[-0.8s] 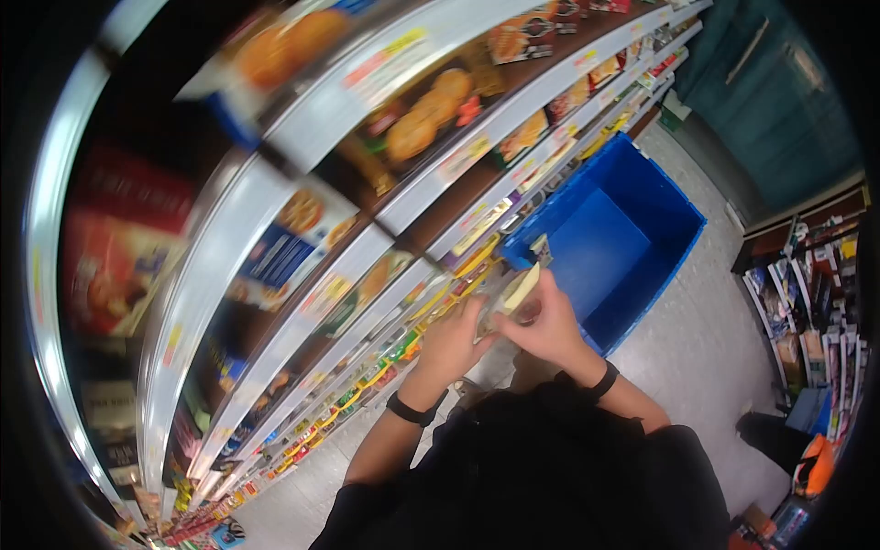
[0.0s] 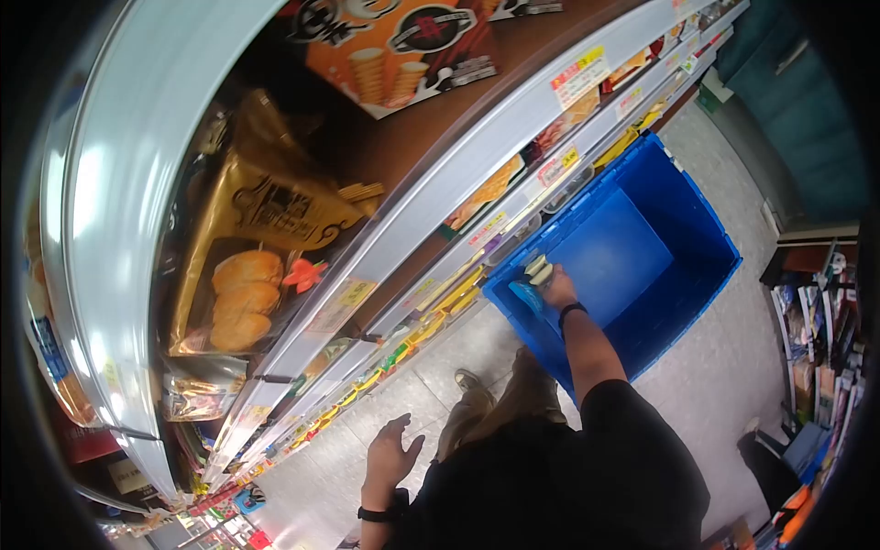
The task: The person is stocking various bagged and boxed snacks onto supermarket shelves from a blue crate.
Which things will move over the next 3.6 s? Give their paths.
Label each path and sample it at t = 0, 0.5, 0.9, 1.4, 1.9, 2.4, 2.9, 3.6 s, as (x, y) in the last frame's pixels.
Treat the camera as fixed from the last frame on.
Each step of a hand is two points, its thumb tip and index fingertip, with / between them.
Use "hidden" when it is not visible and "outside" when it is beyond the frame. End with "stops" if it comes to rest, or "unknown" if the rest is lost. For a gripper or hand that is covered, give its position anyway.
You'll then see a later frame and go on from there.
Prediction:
pink strawberry snack packet: hidden hidden (187, 490) (203, 505) (221, 519) (308, 508) (521, 366) (552, 283)
left hand: (423, 438)/(409, 418) (347, 451)/(338, 442) (214, 498)/(213, 497) (185, 461)/(187, 460) (244, 533)/(227, 520) (326, 513)/(314, 487) (492, 390)/(480, 369) (423, 412)/(404, 387)
right hand: (539, 288)/(551, 270) (499, 318)/(512, 322) (352, 454)/(366, 453) (340, 486)/(351, 486) (323, 496)/(317, 490) (303, 502)/(285, 469) (509, 366)/(533, 341) (543, 293)/(557, 275)

